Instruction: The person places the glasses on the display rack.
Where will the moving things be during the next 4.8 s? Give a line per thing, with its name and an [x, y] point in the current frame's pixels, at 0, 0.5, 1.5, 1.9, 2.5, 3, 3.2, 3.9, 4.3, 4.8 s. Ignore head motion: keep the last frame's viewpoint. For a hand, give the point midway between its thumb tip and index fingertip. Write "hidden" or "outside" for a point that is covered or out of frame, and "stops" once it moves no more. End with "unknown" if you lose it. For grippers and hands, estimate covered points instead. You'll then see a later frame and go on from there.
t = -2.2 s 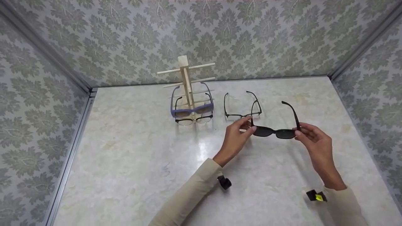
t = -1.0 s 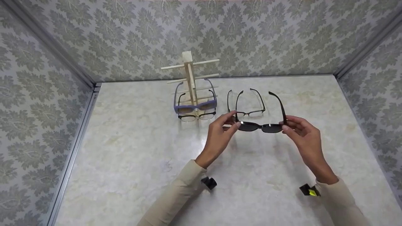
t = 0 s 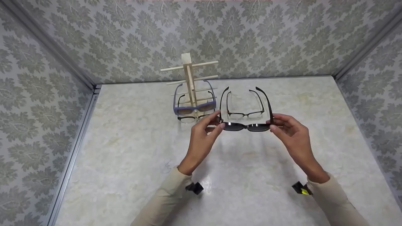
black sunglasses: [246, 127] [238, 127] [228, 125] [225, 125] [217, 128] [210, 128] [207, 127] [202, 120] [203, 115] [201, 111]
left hand: [219, 116] [211, 116] [199, 117] [196, 118] [187, 121] [179, 121] [177, 121] [172, 115] [172, 109] [171, 105]
right hand: [266, 120] [260, 120] [251, 117] [248, 117] [240, 117] [233, 117] [230, 116] [225, 109] [224, 104] [222, 100]

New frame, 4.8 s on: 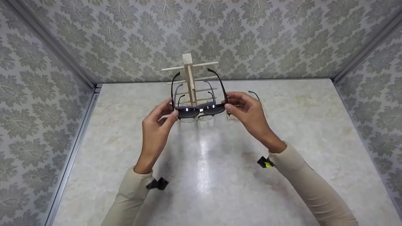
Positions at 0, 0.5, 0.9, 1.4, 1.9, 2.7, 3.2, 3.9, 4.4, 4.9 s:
black sunglasses: [201, 110] [201, 107] [200, 103] [197, 99] [196, 97] [193, 96] stops
left hand: [171, 104] [171, 101] [171, 97] [169, 91] [166, 89] [166, 87] [166, 88] [163, 91] [165, 106] [176, 113]
right hand: [222, 100] [222, 97] [220, 93] [217, 88] [215, 87] [213, 87] [212, 88] [217, 91] [228, 96] [238, 102]

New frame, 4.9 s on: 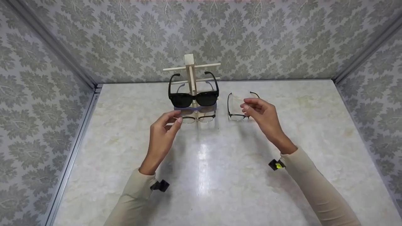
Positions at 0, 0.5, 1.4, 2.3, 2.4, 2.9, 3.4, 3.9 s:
left hand: [178, 114] [190, 118] [206, 122] [221, 126] [222, 126] [227, 123] [227, 119] [229, 116]
right hand: [240, 103] [249, 109] [261, 117] [261, 118] [261, 118] [259, 116] [257, 114] [257, 113]

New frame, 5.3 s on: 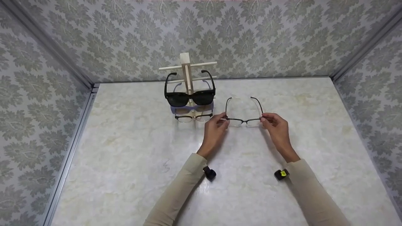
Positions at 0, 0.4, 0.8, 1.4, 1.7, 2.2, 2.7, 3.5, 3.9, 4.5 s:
thin dark half-rim eyeglasses: [244, 121] [244, 124] [245, 124] [245, 125] [247, 123] [248, 121] [249, 119] [249, 116] [250, 114] [249, 111]
left hand: [224, 116] [224, 116] [224, 116] [224, 116] [225, 115] [226, 111] [226, 110] [225, 106] [225, 104] [224, 101]
right hand: [258, 115] [258, 117] [258, 118] [259, 118] [261, 117] [263, 115] [264, 114] [266, 110] [267, 108] [269, 104]

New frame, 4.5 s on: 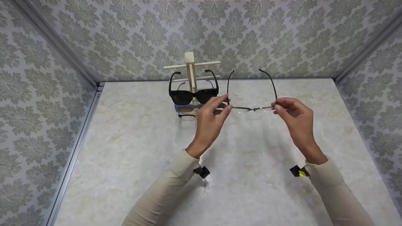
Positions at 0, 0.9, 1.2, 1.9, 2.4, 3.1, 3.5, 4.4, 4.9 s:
thin dark half-rim eyeglasses: [252, 109] [251, 101] [248, 98] [239, 90] [230, 88] [214, 87] [208, 86] [198, 81] [195, 80]
left hand: [227, 99] [224, 90] [221, 88] [210, 80] [200, 78] [185, 76] [178, 76] [168, 72] [165, 70]
right hand: [272, 103] [271, 93] [270, 91] [261, 83] [253, 81] [240, 79] [234, 78] [222, 75] [218, 73]

